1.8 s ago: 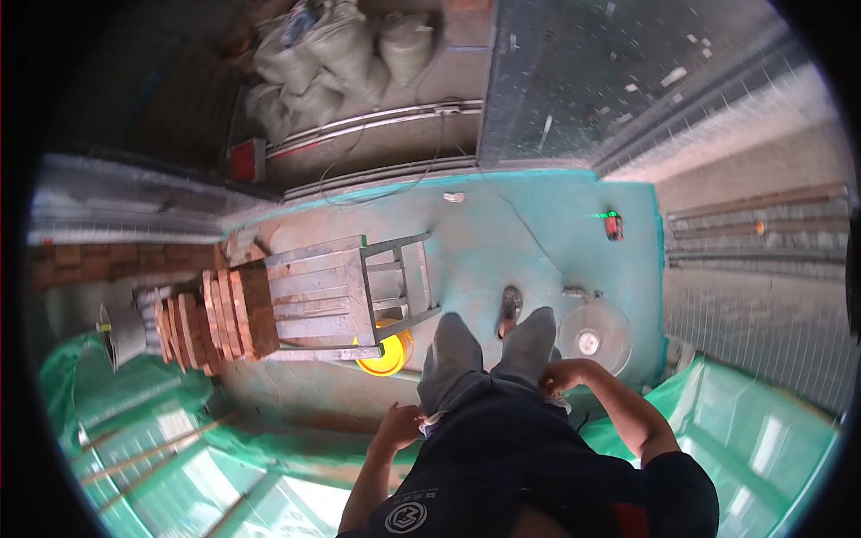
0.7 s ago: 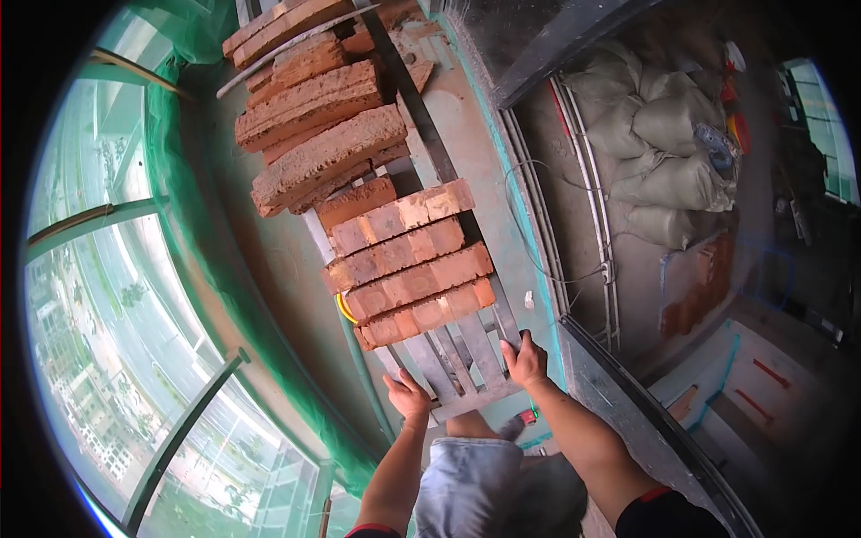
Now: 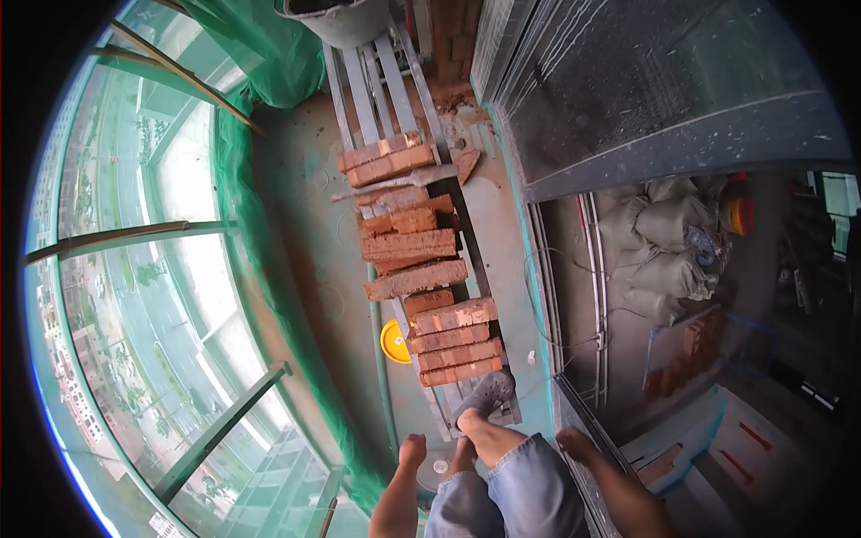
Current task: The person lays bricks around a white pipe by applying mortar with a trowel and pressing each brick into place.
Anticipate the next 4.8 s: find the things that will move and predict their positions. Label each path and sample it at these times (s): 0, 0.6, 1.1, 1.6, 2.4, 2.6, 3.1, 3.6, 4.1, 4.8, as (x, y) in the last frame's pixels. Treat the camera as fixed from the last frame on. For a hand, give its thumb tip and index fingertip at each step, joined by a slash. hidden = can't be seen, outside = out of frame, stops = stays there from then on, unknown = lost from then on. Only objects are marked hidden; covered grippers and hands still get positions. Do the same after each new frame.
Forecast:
left hand: (425, 437)/(421, 439) (330, 476)/(331, 475) (201, 170)/(205, 185) unknown
right hand: (555, 439)/(556, 440) (830, 335)/(830, 312) unknown

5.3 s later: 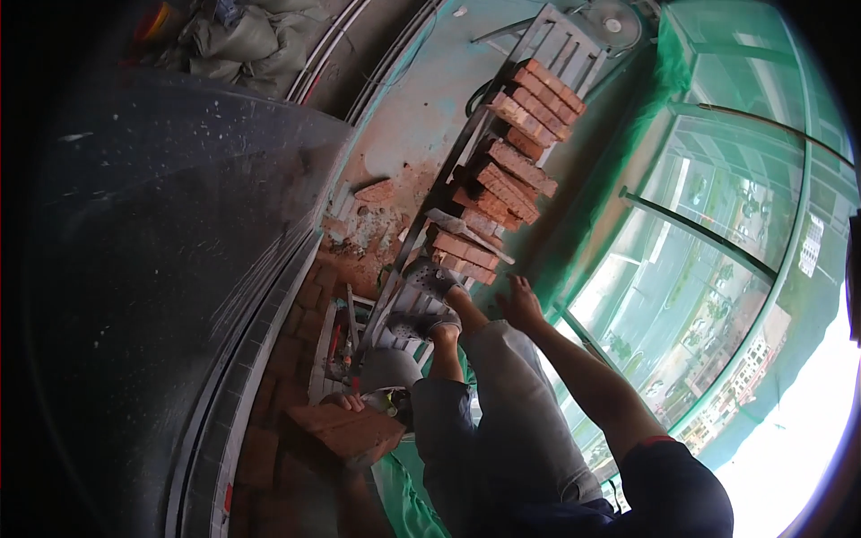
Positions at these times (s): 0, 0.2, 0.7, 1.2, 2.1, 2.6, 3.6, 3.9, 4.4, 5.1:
wide red brick with mortar on its edge: (347, 433) (348, 428) (356, 434) (383, 458) (389, 497) (383, 503) outside outside outside outside
long-handled metal brick trowel: (467, 233) (467, 233) (471, 226) (333, 486) outside outside outside outside outside outside
left hand: (325, 421)/(344, 409) (333, 408)/(351, 398) (345, 411)/(362, 402) (342, 454)/(350, 443) (357, 496)/(358, 486) (358, 501)/(360, 495) outside outside outside unknown
right hand: (498, 296)/(510, 274) (515, 260)/(517, 246) (520, 248)/(521, 245) (480, 467)/(487, 462) outside outside outside outside outside outside

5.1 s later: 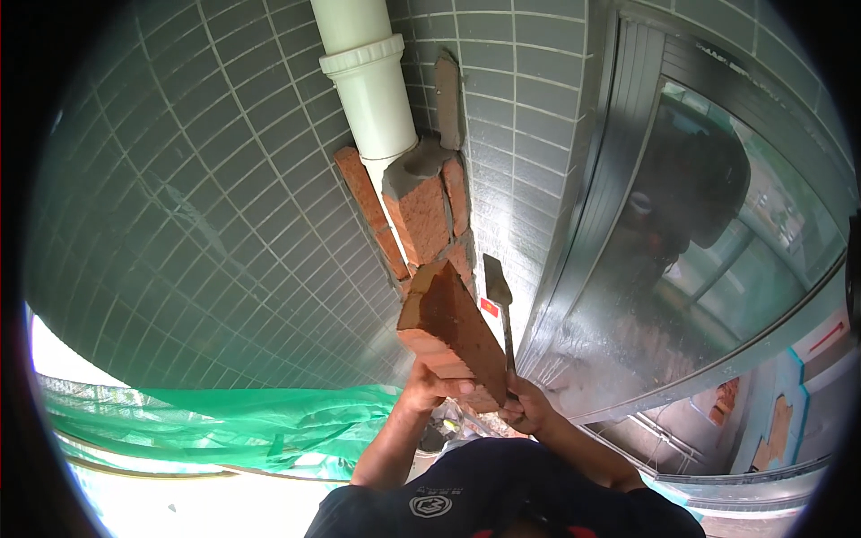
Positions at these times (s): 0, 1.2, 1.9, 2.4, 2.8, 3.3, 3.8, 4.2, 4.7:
wide red brick with mortar on its edge: (452, 334) (400, 280) (452, 297) (473, 299) (455, 315) (459, 361) (457, 383) (444, 385) (413, 380)
long-handled metal brick trowel: (503, 304) (489, 237) (506, 225) (518, 239) (525, 286) (491, 336) (512, 319) (470, 356) (473, 343)
left hand: (468, 387)/(461, 330) (467, 291)/(368, 286) (454, 348)/(430, 308) (459, 339)/(444, 302) (496, 353)/(443, 307) (470, 393)/(447, 345) (461, 409)/(434, 362) (449, 412)/(421, 365) (410, 420)/(419, 385)
right hand: (514, 373)/(496, 382) (461, 354)/(471, 311) (484, 359)/(478, 331) (484, 356)/(490, 322) (476, 370)/(499, 347) (542, 407)/(542, 406) (536, 405)/(540, 413) (510, 414)/(515, 424) (498, 411)/(505, 425)

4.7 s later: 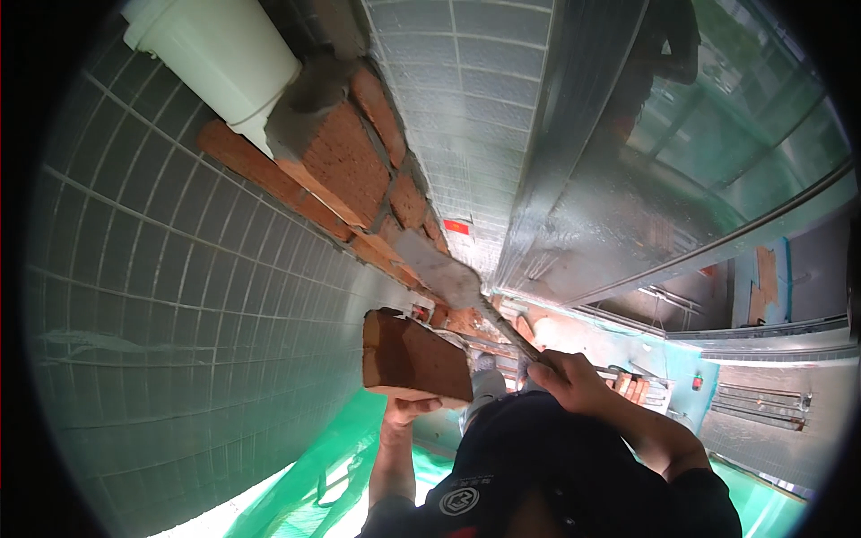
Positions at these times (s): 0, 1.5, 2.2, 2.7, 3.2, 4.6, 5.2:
wide red brick with mortar on its edge: (414, 360) (380, 252) (289, 104) (274, 2) (290, 13) (283, 15) (282, 15)
long-handled metal brick trowel: (468, 296) (466, 137) (523, 205) (576, 257) (562, 256) (440, 138) (378, 148)
left hand: (434, 408)/(423, 363) (487, 346)/(344, 260) (269, 176)/(249, 176) (272, 23)/(252, 54) (288, 33)/(272, 63) (291, 54)/(234, 41) (297, 61)/(234, 54)
right hand: (533, 371)/(543, 378) (468, 334)/(476, 293) (536, 332)/(536, 307) (571, 355)/(575, 347) (568, 349)/(569, 343) (463, 253)/(457, 265) (423, 228)/(422, 248)

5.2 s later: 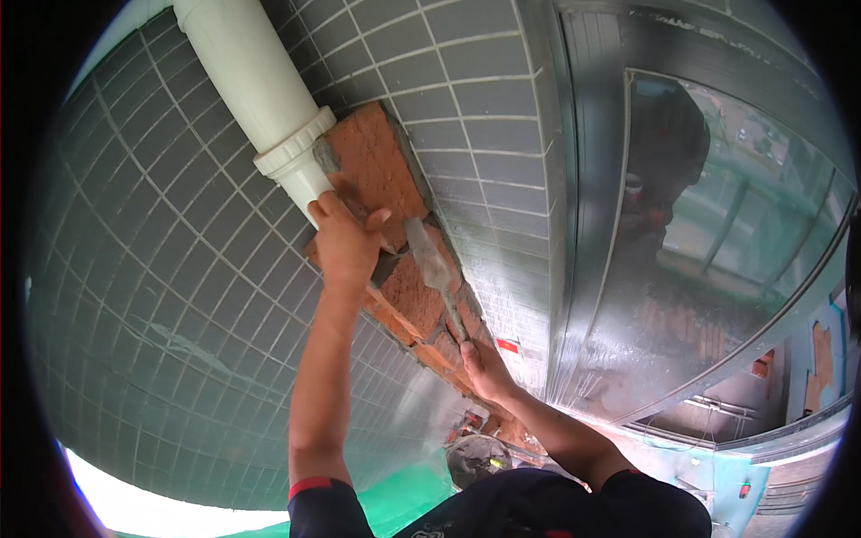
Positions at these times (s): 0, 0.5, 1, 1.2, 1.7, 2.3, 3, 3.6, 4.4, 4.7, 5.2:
long-handled metal brick trowel: (440, 280) (461, 278) (464, 282) (456, 285) (475, 216) (475, 195) (481, 234) (486, 281) (425, 142) (424, 131) (449, 116)
left hand: (382, 213)/(338, 198) (385, 215)/(354, 209) (388, 219)/(358, 211) (385, 220)/(356, 212) (389, 214)/(363, 203) (391, 210)/(364, 198) (390, 212)/(361, 198) (389, 210)/(363, 194) (390, 206)/(371, 195) stops
right hand: (466, 345)/(465, 360) (473, 348)/(474, 365) (479, 349)/(475, 367) (472, 346)/(473, 365) (514, 297)/(521, 306) (520, 253)/(543, 262) (521, 289)/(538, 295) (526, 343)/(541, 348) (487, 200)/(513, 213) (523, 167)/(561, 170) (555, 176)/(594, 177)

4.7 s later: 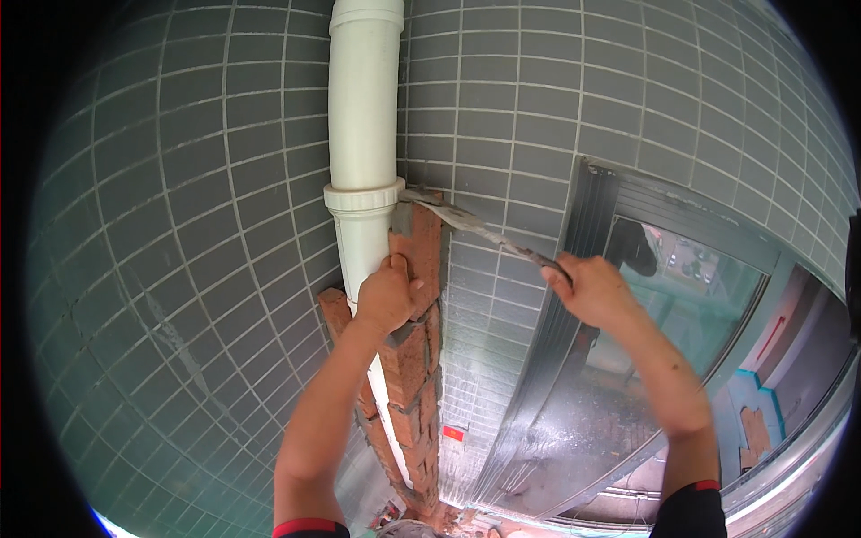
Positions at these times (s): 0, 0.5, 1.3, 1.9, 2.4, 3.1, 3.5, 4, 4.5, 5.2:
long-handled metal brick trowel: (482, 230) (509, 225) (463, 274) outside outside outside outside outside outside outside
left hand: (418, 283)/(400, 267) (418, 283)/(401, 268) (414, 285)/(397, 271) (384, 290)/(368, 290) outside outside outside outside outside outside
right hand: (549, 270)/(565, 276) (574, 276)/(590, 281) (511, 332)/(500, 363) outside outside outside outside outside outside outside

